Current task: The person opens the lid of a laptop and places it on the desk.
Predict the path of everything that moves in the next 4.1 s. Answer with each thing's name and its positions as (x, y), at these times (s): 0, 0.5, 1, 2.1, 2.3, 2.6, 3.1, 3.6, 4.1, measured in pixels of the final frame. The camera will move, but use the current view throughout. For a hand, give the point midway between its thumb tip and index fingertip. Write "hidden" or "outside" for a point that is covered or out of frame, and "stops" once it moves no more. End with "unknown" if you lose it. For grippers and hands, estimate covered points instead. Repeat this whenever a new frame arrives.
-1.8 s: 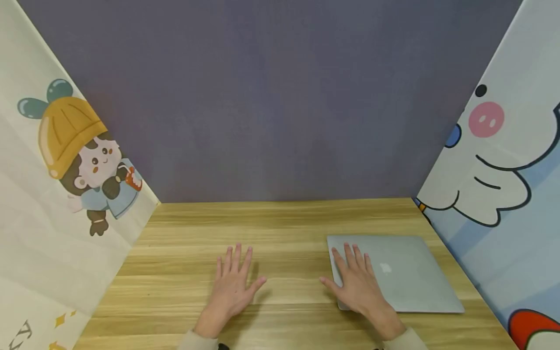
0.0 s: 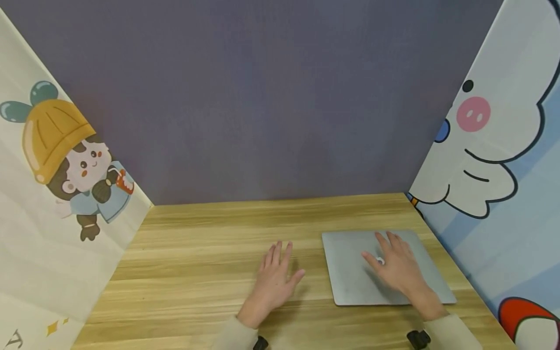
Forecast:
silver laptop: (386, 266) (386, 266) (386, 266) (386, 266) (386, 268) (386, 267) (384, 267) (379, 267) (371, 267)
left hand: (299, 258) (314, 259) (326, 262) (340, 265) (342, 265) (344, 265) (343, 265) (337, 265) (329, 265)
right hand: (375, 245) (393, 241) (409, 242) (420, 254) (421, 256) (423, 258) (422, 259) (416, 259) (408, 260)

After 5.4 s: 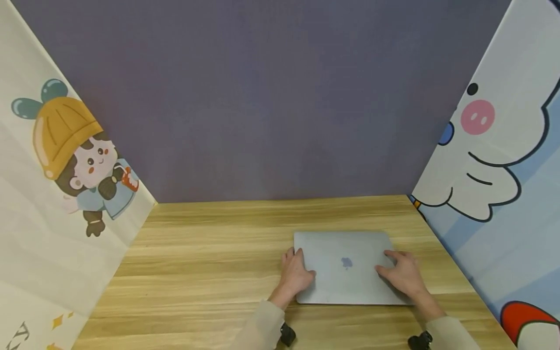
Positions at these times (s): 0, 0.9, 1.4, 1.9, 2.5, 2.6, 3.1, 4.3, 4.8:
silver laptop: (349, 266) (327, 265) (315, 265) (305, 267) (301, 272) (300, 273) (297, 275) stops
left hand: (310, 264) (287, 263) (277, 264) (266, 266) (261, 270) (260, 271) (257, 274) (258, 289) (255, 296)
right hand: (387, 263) (365, 263) (353, 263) (344, 265) (340, 268) (339, 269) (336, 272) (331, 299) (334, 298)

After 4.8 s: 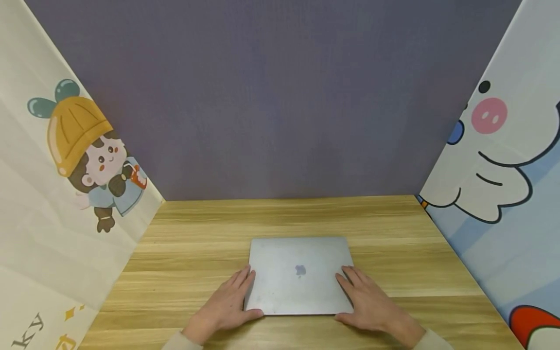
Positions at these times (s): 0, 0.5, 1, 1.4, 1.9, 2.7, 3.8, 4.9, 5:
right hand: (338, 297) (338, 299) (339, 298) (339, 298) (340, 300) (341, 299) (343, 283) (344, 256) (345, 254)

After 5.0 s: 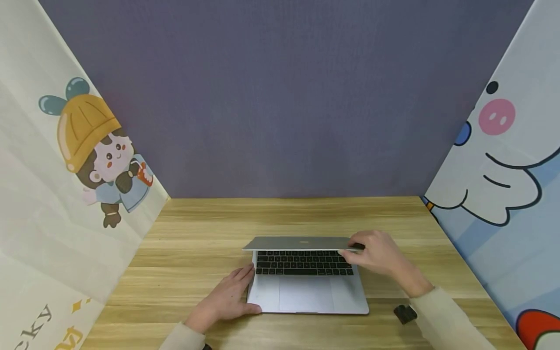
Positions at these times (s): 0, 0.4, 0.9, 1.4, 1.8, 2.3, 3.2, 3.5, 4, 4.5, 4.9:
silver laptop: (304, 271) (304, 270) (305, 269) (305, 266) (304, 263) (305, 260) (304, 253) (304, 250) stops
right hand: (348, 254) (346, 245) (345, 236) (342, 226) (334, 218) (329, 212) (325, 194) (324, 189) (323, 184) (321, 180) (320, 179)

